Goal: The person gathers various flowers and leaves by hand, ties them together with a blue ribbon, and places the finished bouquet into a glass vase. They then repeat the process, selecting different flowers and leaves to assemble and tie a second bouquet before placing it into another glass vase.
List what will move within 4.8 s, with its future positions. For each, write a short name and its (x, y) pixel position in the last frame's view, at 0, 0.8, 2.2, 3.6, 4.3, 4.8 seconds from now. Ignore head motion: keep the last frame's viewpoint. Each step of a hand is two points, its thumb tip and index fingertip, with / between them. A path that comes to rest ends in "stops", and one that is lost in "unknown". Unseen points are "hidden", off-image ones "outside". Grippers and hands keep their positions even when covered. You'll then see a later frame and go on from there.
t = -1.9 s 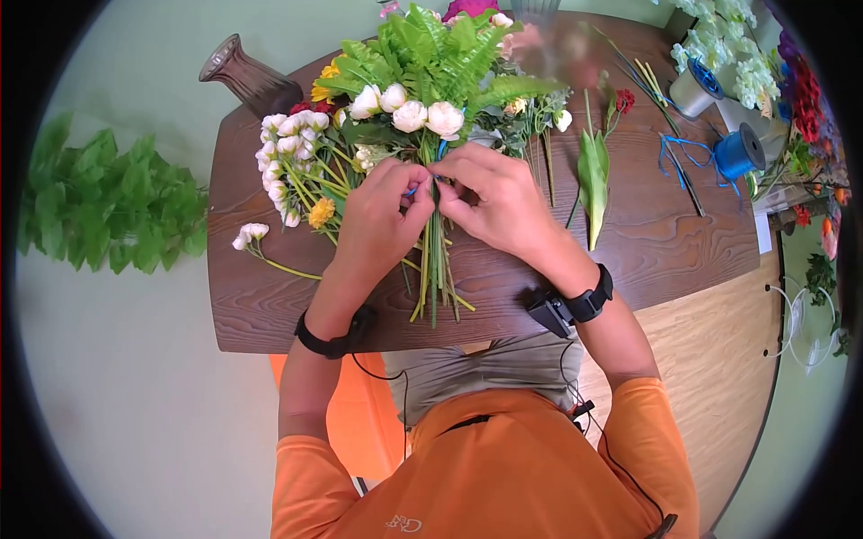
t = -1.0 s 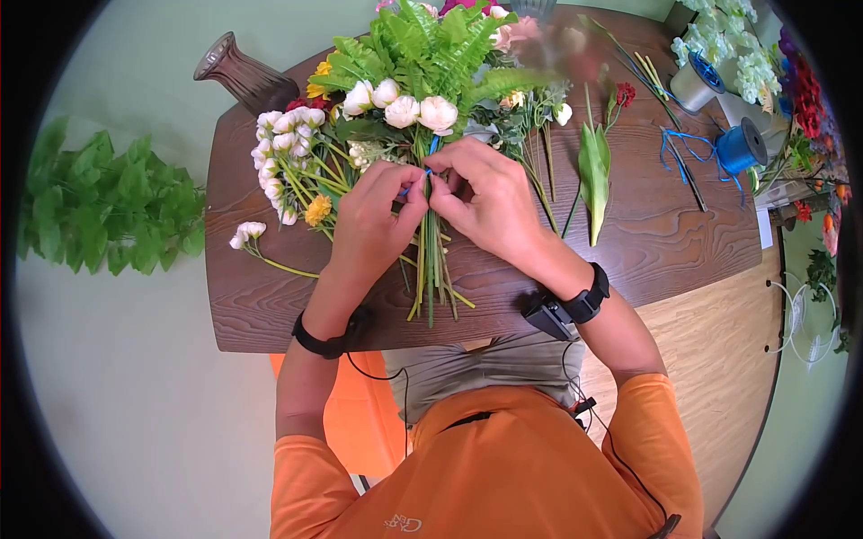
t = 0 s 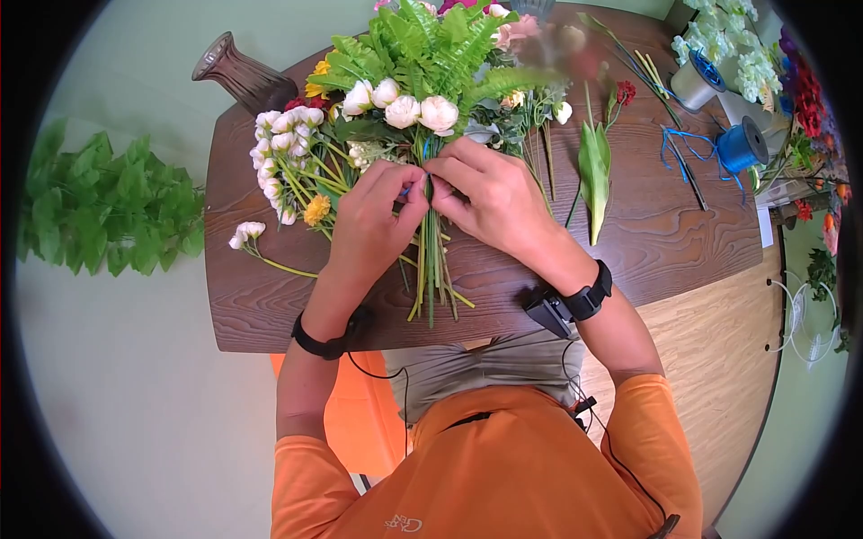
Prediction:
right hand: (439, 190)/(436, 170) (445, 187)/(444, 184) (449, 196)/(444, 185) (450, 190)/(451, 178) (452, 194)/(451, 184) (449, 194)/(453, 185)

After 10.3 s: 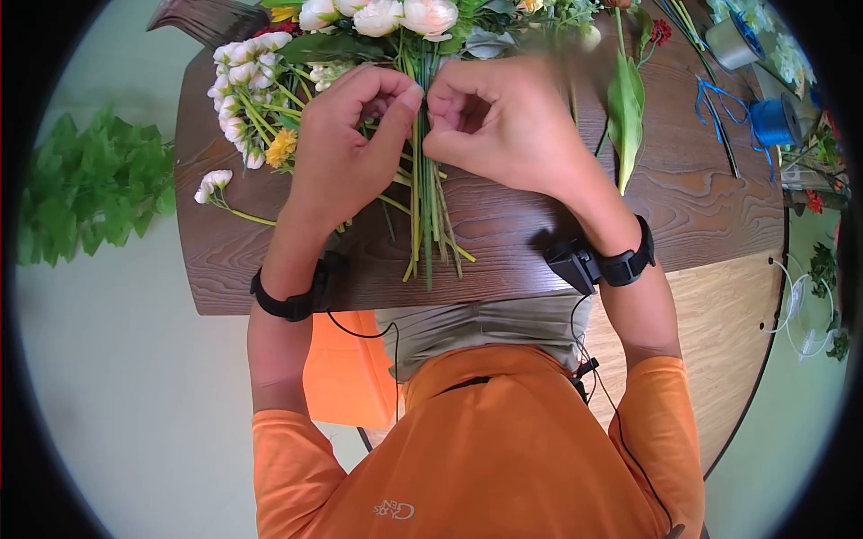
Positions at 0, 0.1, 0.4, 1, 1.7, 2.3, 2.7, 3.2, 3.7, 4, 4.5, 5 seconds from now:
bouquet of peach and white flowers with ferns: (410, 23) (410, 23) (410, 23) (410, 23) (410, 23) (410, 23) (410, 23) (410, 23) (410, 23) (410, 23) outside hidden
piece of blue ribbon: (423, 93) (422, 94) (422, 96) (423, 96) (425, 101) (423, 96) (426, 94) (427, 97) (421, 91) (424, 91) (415, 95) (381, 88)
left hand: (413, 100)/(409, 98) (411, 97)/(410, 98) (410, 98)/(406, 97) (414, 99)/(406, 99) (415, 98)/(408, 94) (412, 94)/(406, 98) (416, 92)/(412, 94) (410, 95)/(408, 91) (399, 87)/(394, 90) (395, 116)/(376, 91) (440, 133)/(443, 128) (353, 177)/(448, 156)
right hand: (438, 129)/(454, 121) (445, 134)/(462, 125) (440, 131)/(448, 118) (443, 117)/(446, 102) (438, 116)/(449, 108) (448, 108)/(445, 98) (452, 110)/(451, 96) (464, 106)/(462, 94) (471, 114)/(482, 99) (470, 97)/(486, 105) (461, 117)/(492, 149) (489, 100)/(389, 78)

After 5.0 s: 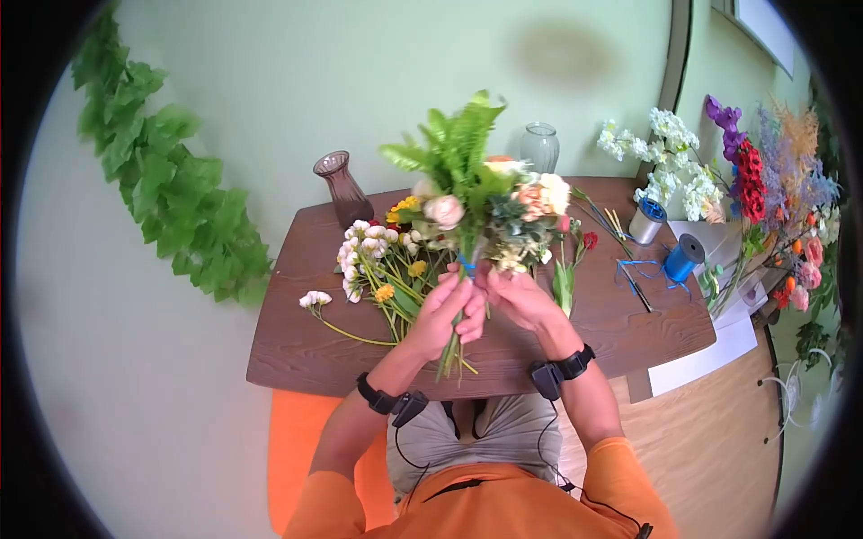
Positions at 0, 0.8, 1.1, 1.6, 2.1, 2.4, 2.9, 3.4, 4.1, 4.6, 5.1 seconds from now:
bouquet of peach and white flowers with ferns: (479, 202) (531, 179) (520, 168) (571, 134) (594, 117) (568, 117) (575, 122) (568, 131) (553, 124) (553, 152) (561, 148)
small clear glass vase: (447, 171) (447, 171) (447, 171) (447, 171) (447, 171) (444, 173) (435, 150) (470, 266) (486, 304) (483, 315) (480, 314)
piece of blue ribbon: (467, 265) hidden hidden hidden hidden hidden hidden hidden (528, 140) stops
left hand: (460, 280)/(479, 281) (484, 268)/(500, 287) (474, 268)/(494, 273) (444, 249)/(444, 237) (448, 170)/(429, 153) (455, 169)/(444, 166) (431, 129)/(420, 127) (468, 253)/(465, 240) (489, 305)/(488, 286) (485, 316)/(487, 298) (481, 317)/(480, 290)
right hand: (488, 269)/(462, 266) (502, 229)/(488, 222) (491, 224)/(473, 221) (536, 171)/(518, 189) (550, 146)/(533, 158) (537, 146)/(522, 147) (550, 143)/(536, 159) (558, 141)/(521, 137) (545, 145)/(504, 143) (545, 145)/(510, 141) (535, 143)/(505, 143)

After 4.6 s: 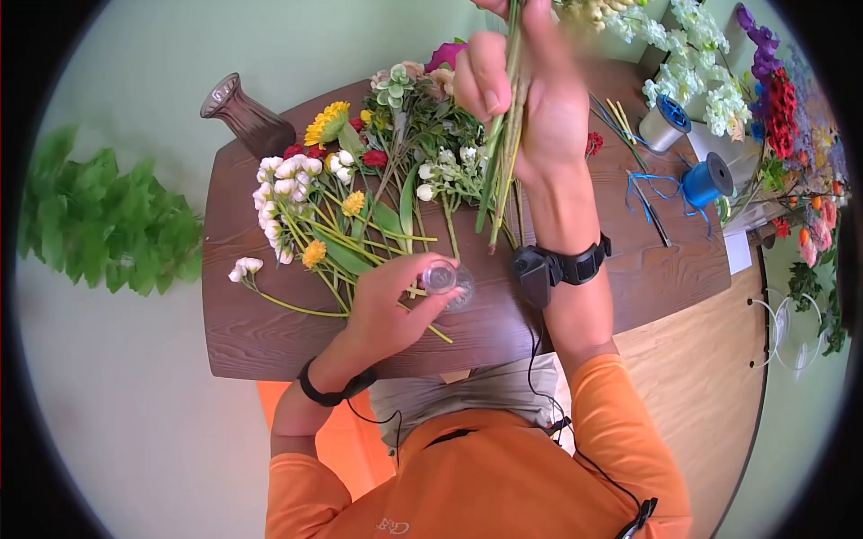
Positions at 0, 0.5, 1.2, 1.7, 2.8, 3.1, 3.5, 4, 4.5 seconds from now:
bouquet of peach and white flowers with ferns: (546, 20) (559, 13) (505, 23) (604, 7) (540, 110) (632, 149) (804, 243) (748, 185) (740, 179)
small clear glass vase: (448, 284) (443, 281) (419, 322) (419, 322) (419, 322) (419, 322) (419, 322) hidden hidden
piece of blue ribbon: outside outside hidden hidden hidden hidden (686, 218) (621, 210) (613, 194)
left hand: (450, 295)/(450, 267) (445, 294)/(439, 254) (439, 299)/(390, 283) (457, 277)/(419, 260) (440, 279)/(435, 275) (431, 302)/(430, 266) (443, 319)/(410, 249) (440, 292)/(413, 252) (429, 272)/(411, 260)
right hand: (548, 3)/outside outside/(457, 1) (398, 179)/(386, 204) (431, 113)/(416, 215) (357, 209)/(404, 214) (441, 183)/(455, 195) (625, 178)/(507, 250) (568, 187)/(475, 254) (458, 210)/(461, 246)

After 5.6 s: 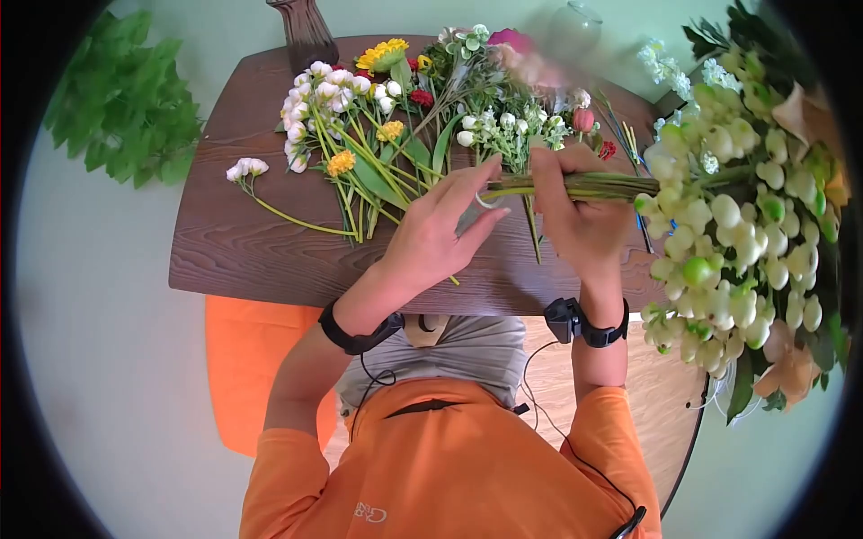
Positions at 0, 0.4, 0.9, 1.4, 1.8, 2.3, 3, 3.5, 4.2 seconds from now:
bouquet of peach and white flowers with ferns: (735, 209) (701, 145) (674, 100) (650, 92) (672, 114) (639, 74) (630, 78) (645, 81) (588, 91)
left hand: (500, 217)/(495, 153) (494, 213)/(498, 174) (499, 216)/(490, 177) (500, 214)/(489, 179) (492, 211)/(486, 185) (497, 212)/(489, 176) (488, 209)/(489, 177) (500, 203)/(497, 169) (497, 213)/(495, 155)
right hand: (537, 150)/(539, 174) (517, 147)/(527, 172) (507, 144)/(518, 160) (498, 139)/(508, 167) (510, 138)/(516, 169) (501, 129)/(514, 156) (499, 127)/(495, 150) (489, 146)/(490, 123) (483, 164)/(485, 143)

